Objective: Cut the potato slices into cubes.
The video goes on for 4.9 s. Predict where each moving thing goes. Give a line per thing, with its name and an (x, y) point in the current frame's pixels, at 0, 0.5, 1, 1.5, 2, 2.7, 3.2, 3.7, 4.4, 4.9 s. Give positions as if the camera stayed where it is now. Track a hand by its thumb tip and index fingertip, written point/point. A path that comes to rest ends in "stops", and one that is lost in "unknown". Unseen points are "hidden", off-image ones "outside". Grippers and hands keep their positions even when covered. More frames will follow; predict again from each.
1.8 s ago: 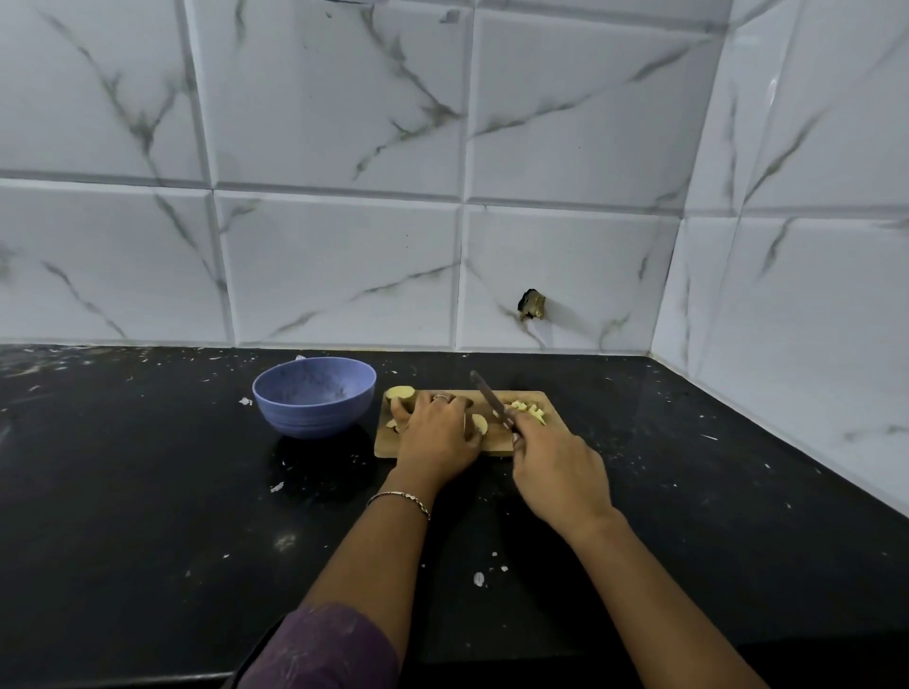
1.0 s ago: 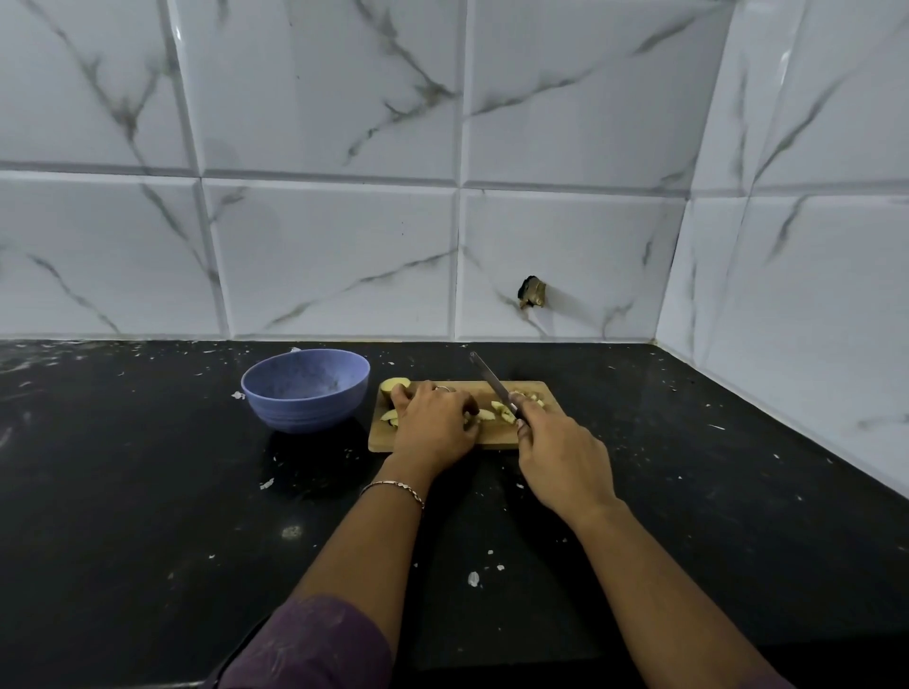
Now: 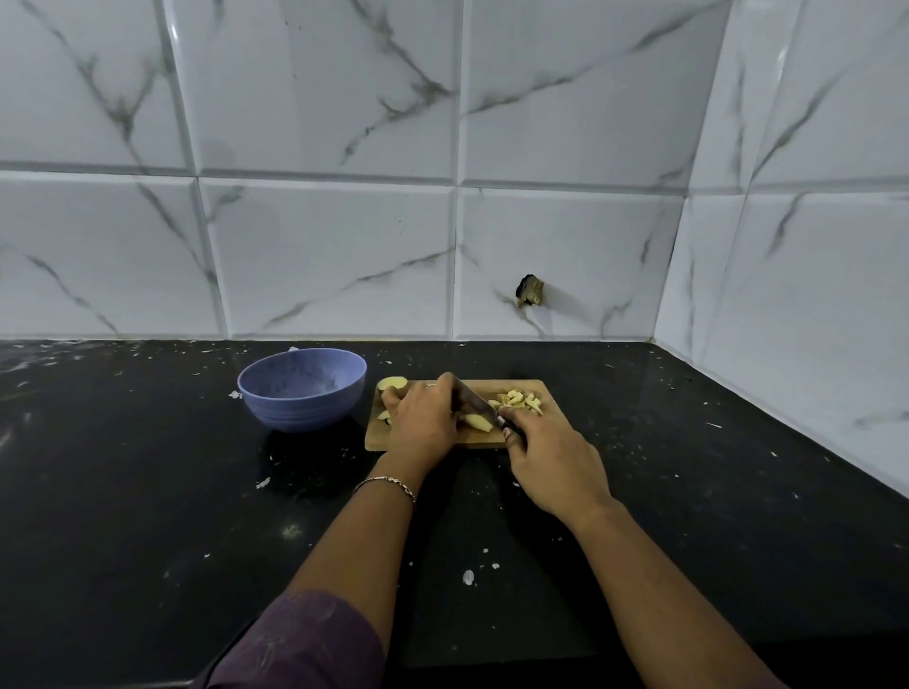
left hand: (453, 407)/(457, 392) (454, 405)/(456, 385) (449, 406)/(465, 398) (477, 408)/(478, 397) (476, 408)/(474, 406) (472, 408)/(468, 410) (471, 407)/(464, 407) (469, 406)/(461, 405) (454, 400)/(451, 389) (451, 411)/(450, 393)
right hand: (508, 422)/(502, 401) (509, 426)/(500, 407) (513, 424)/(504, 407) (521, 418)/(516, 396) (518, 424)/(507, 402) (513, 425)/(499, 394) (504, 431)/(491, 402) (504, 439)/(487, 416) (511, 431)/(500, 403) (508, 433)/(498, 412)

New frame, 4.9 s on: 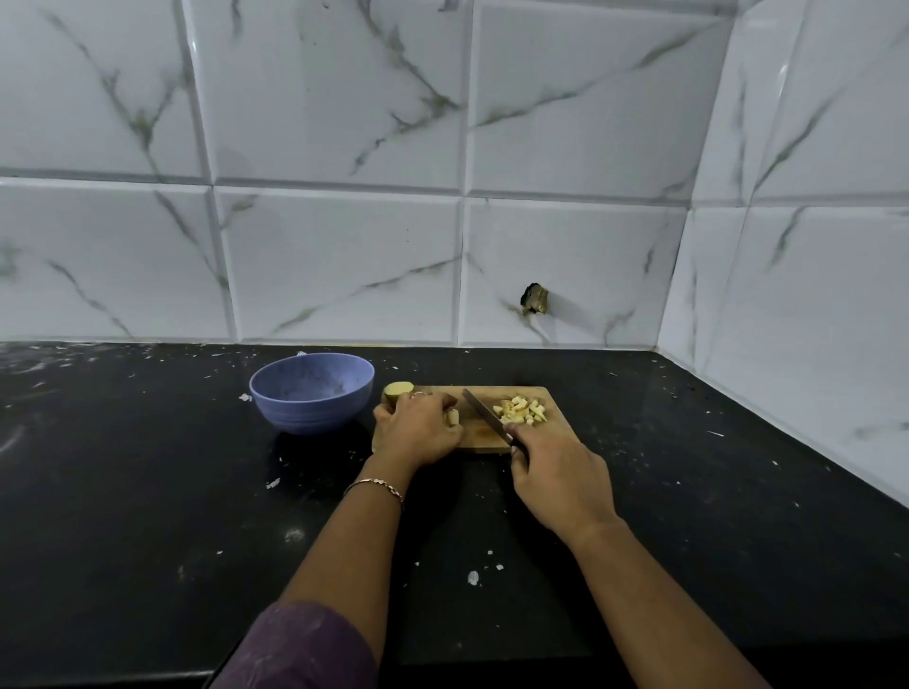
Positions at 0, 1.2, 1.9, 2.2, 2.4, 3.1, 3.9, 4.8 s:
potato slice: (453, 416) (487, 424) (479, 423) (480, 422) (481, 421) (480, 420) (478, 420) hidden
left hand: (456, 416)/(455, 398) (478, 417)/(474, 409) (472, 416)/(462, 416) (472, 415)/(461, 416) (474, 416)/(462, 416) (466, 412)/(460, 411) (471, 417)/(469, 415) (468, 415)/(468, 412)
right hand: (512, 438)/(502, 418) (517, 433)/(507, 413) (509, 438)/(501, 417) (508, 439)/(496, 413) (513, 431)/(502, 406) (502, 439)/(489, 409) (506, 431)/(496, 399) (511, 434)/(499, 406)

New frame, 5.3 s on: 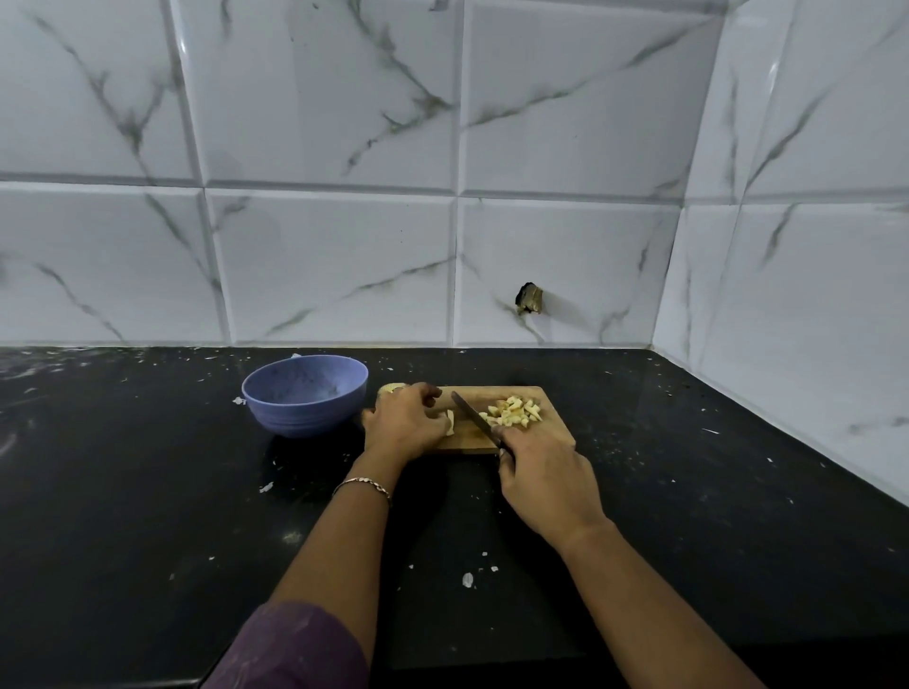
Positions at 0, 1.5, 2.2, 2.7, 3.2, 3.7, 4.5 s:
potato slice: (449, 422) (464, 418) (477, 421) (475, 421) (474, 422) (466, 422) (454, 423)
left hand: (442, 411)/(439, 390) (458, 416)/(461, 408) (465, 416)/(466, 415) (466, 417)/(462, 416) (457, 414)/(467, 409) (459, 412)/(461, 406) (428, 402)/(434, 374)

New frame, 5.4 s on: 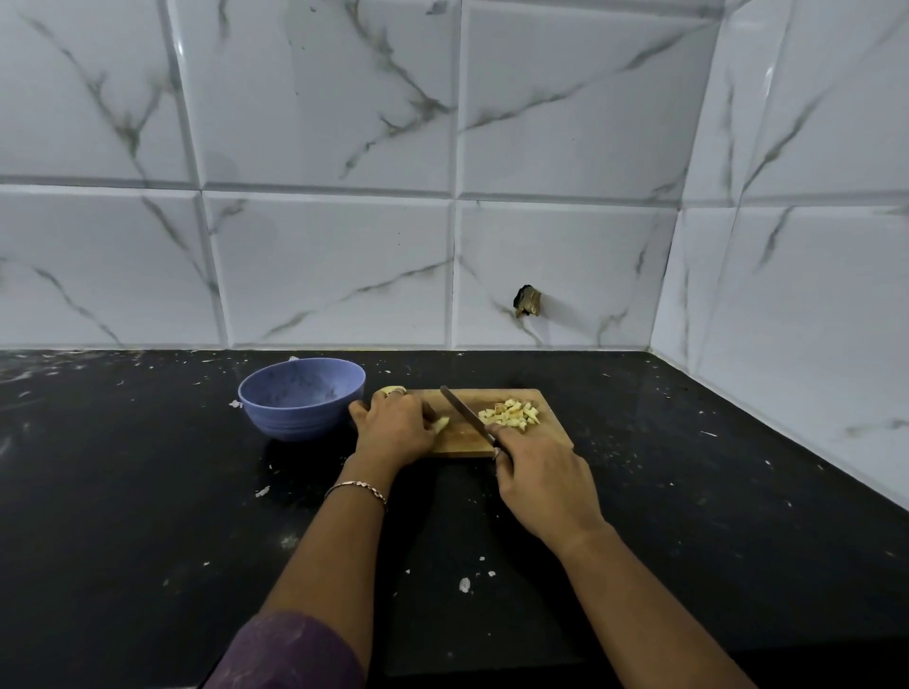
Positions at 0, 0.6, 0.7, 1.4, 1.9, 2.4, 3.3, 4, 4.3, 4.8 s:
potato slice: (440, 423) (447, 426) (450, 425) (464, 423) (463, 425) (463, 426) (462, 427) (464, 425) hidden hidden
left hand: (445, 415)/(429, 417) (442, 417)/(431, 406) (450, 421)/(435, 415) (454, 417)/(448, 419) (454, 412)/(450, 411) (434, 411)/(447, 401) (455, 417)/(448, 417) stops

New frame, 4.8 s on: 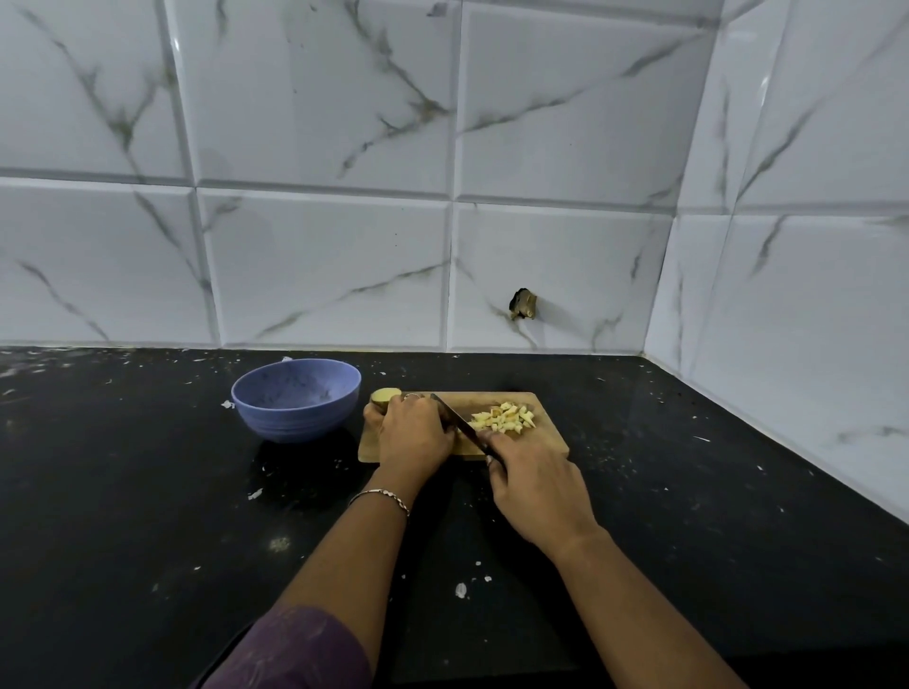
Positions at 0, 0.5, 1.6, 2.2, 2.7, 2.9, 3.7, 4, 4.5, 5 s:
kitchen knife with black handle: (467, 430) (468, 434) (482, 430) (496, 414) (486, 420) (483, 421) stops
left hand: (449, 418)/(442, 419) (450, 419)/(442, 419) (414, 425)/(417, 405) (414, 428)/(422, 411) (440, 428)/(440, 421) (440, 426)/(452, 419) (460, 422)/(452, 416) stops
right hand: (487, 446)/(476, 416) (492, 448)/(474, 422) (506, 444)/(492, 421) (520, 429)/(506, 405) (507, 434)/(499, 409) (505, 437)/(498, 409) (501, 442)/(490, 414) (499, 440)/(486, 412) (492, 448)/(478, 416) (497, 438)/(484, 404)

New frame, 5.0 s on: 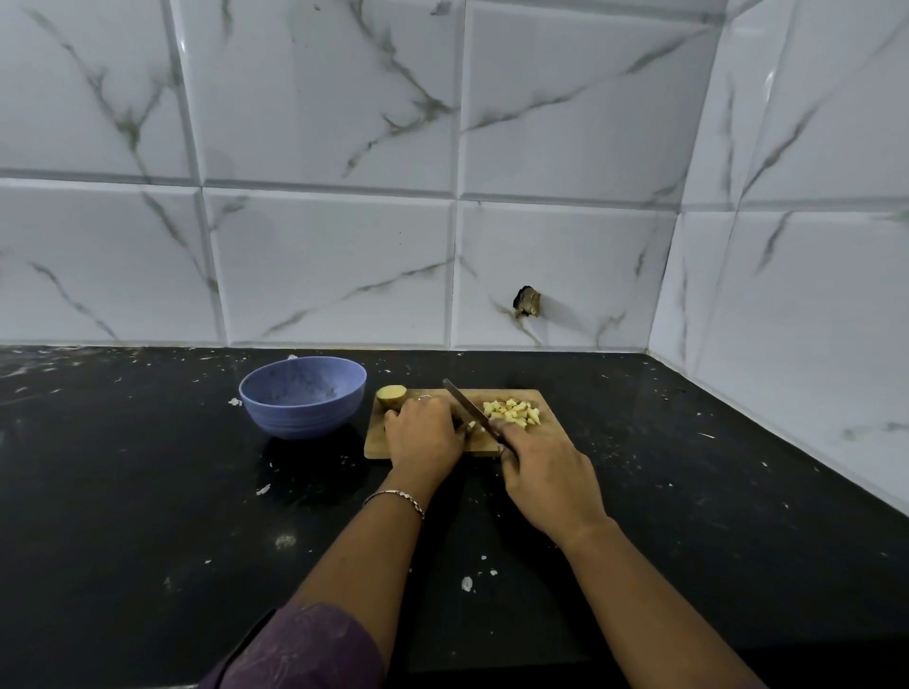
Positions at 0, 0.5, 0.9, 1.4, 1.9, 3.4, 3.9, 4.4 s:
kitchen knife with black handle: (481, 419) (477, 424) (486, 423) (476, 425) (472, 428) (502, 412) stops
left hand: (461, 418)/(454, 416) (462, 419)/(451, 417) (460, 418)/(452, 415) (459, 420)/(454, 417) (458, 418)/(450, 415) (442, 413)/(439, 404) (445, 419)/(450, 390) (489, 424)/(490, 386)
right hand: (502, 434)/(489, 401) (495, 442)/(483, 411) (505, 438)/(491, 408) (494, 439)/(483, 410) (491, 442)/(479, 420) (521, 430)/(526, 431) (525, 442)/(518, 413) (525, 438)/(521, 415)

